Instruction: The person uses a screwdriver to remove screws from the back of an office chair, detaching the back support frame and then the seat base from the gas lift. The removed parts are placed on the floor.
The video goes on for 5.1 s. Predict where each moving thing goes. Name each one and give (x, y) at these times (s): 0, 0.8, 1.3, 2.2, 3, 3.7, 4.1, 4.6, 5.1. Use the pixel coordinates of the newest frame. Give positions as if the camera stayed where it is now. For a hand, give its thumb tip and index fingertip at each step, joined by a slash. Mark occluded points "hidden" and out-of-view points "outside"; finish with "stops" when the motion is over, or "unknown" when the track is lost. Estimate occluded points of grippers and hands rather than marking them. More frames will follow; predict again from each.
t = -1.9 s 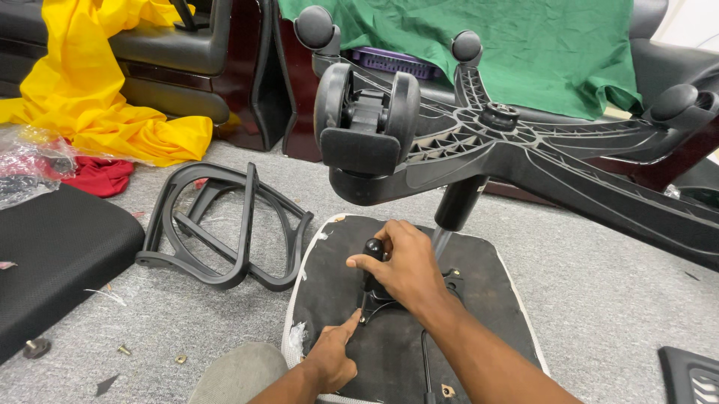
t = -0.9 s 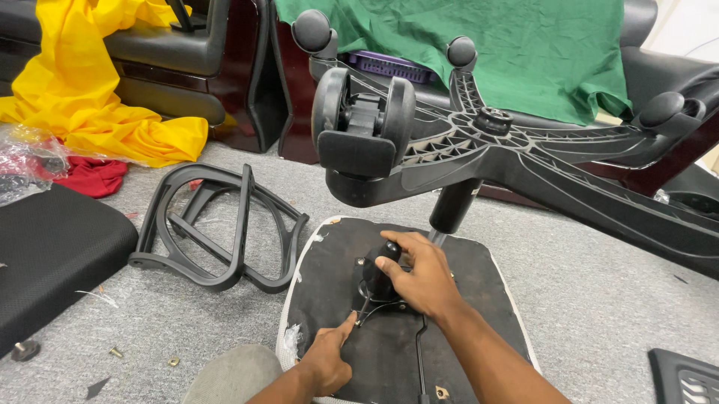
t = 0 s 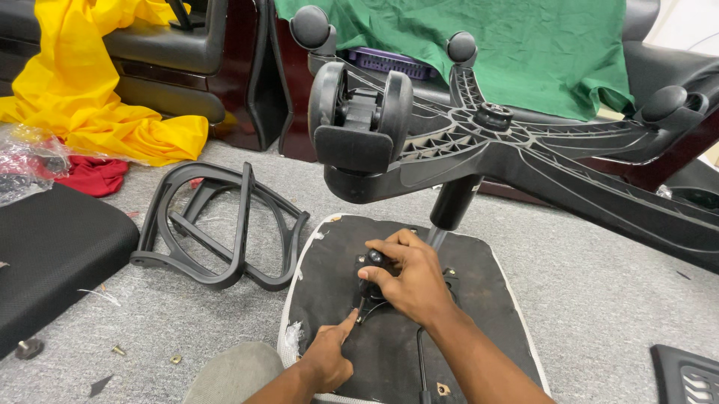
black-handled screwdriver: (368, 282) (373, 271) (370, 272) (371, 273) (374, 275) (377, 271) (378, 270) (374, 273) (372, 273)
right hand: (364, 276)/(368, 246) (380, 263)/(370, 235) (373, 255)/(364, 232) (374, 257)/(366, 233) (377, 263)/(372, 240) (383, 255)/(380, 230) (385, 253)/(380, 226) (375, 254)/(372, 231) (377, 256)/(368, 229)

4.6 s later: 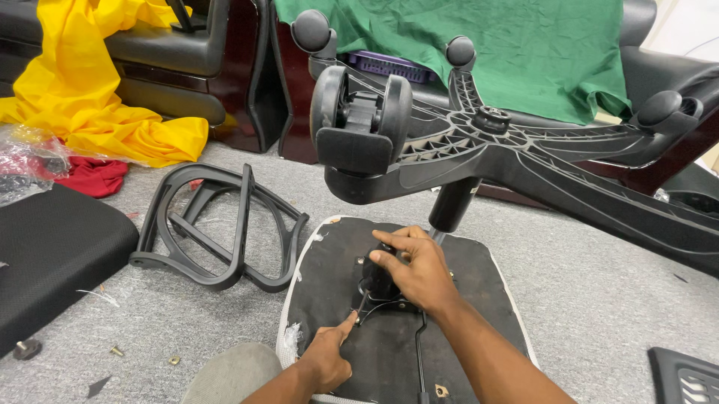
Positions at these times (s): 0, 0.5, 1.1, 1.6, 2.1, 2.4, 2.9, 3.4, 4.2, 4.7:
right hand: (375, 256)/(372, 233) (377, 258)/(368, 231) (365, 265)/(377, 243) (368, 253)/(385, 237) (364, 251)/(381, 231) (365, 249)/(383, 229) (379, 246)/(377, 221) (381, 248)/(383, 225) (371, 243)/(384, 233) (372, 243)/(388, 234)

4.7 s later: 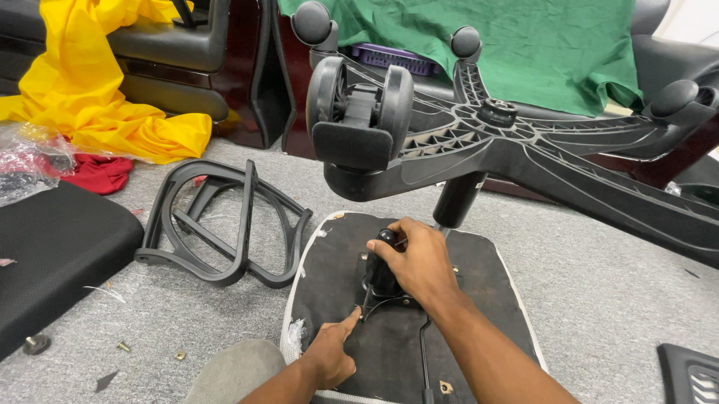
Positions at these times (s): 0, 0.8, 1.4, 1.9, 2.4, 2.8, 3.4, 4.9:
right hand: (372, 244)/(389, 235) (380, 241)/(383, 216) (378, 247)/(380, 213) (372, 253)/(376, 221) (378, 249)/(374, 217) (379, 252)/(377, 221) (374, 257)/(367, 226) (371, 245)/(370, 215)

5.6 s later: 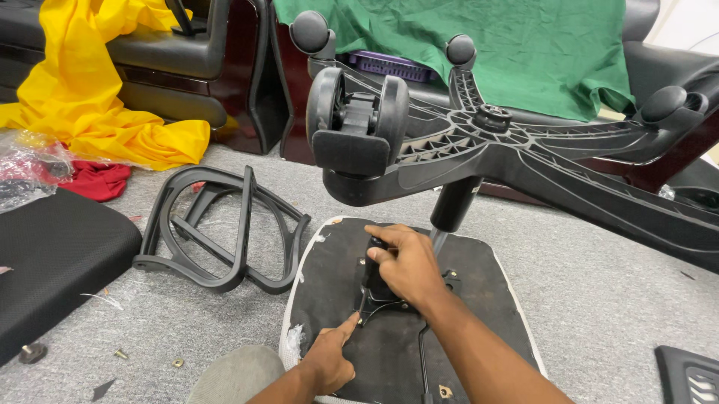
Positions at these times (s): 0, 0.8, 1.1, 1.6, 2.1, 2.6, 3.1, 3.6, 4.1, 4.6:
right hand: (372, 251)/(366, 226) (373, 256)/(369, 225) (369, 255)/(361, 229) (367, 257)/(364, 230) (367, 255)/(360, 226) (367, 254)/(364, 229) (368, 254)/(370, 231) (370, 254)/(368, 218) (361, 263)/(361, 235) (378, 248)/(377, 223)

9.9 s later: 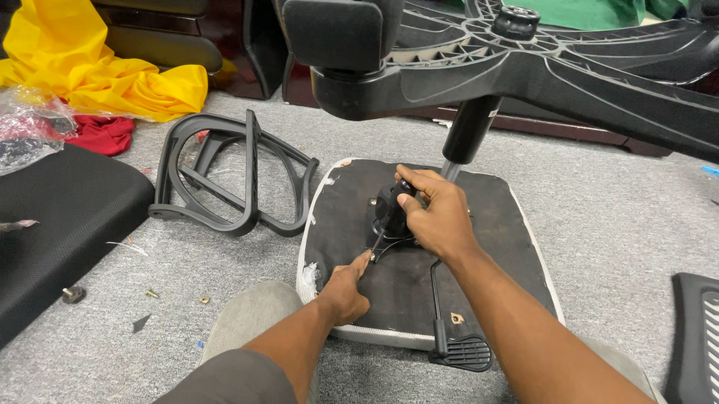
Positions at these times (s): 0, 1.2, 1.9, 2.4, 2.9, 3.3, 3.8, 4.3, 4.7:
right hand: (400, 195)/(395, 164) (393, 199)/(391, 174) (395, 198)/(393, 170) (395, 196)/(391, 166) (389, 197)/(393, 167) (389, 196)/(396, 166) (399, 192)/(399, 163) (389, 195)/(394, 166) (384, 197)/(391, 169)

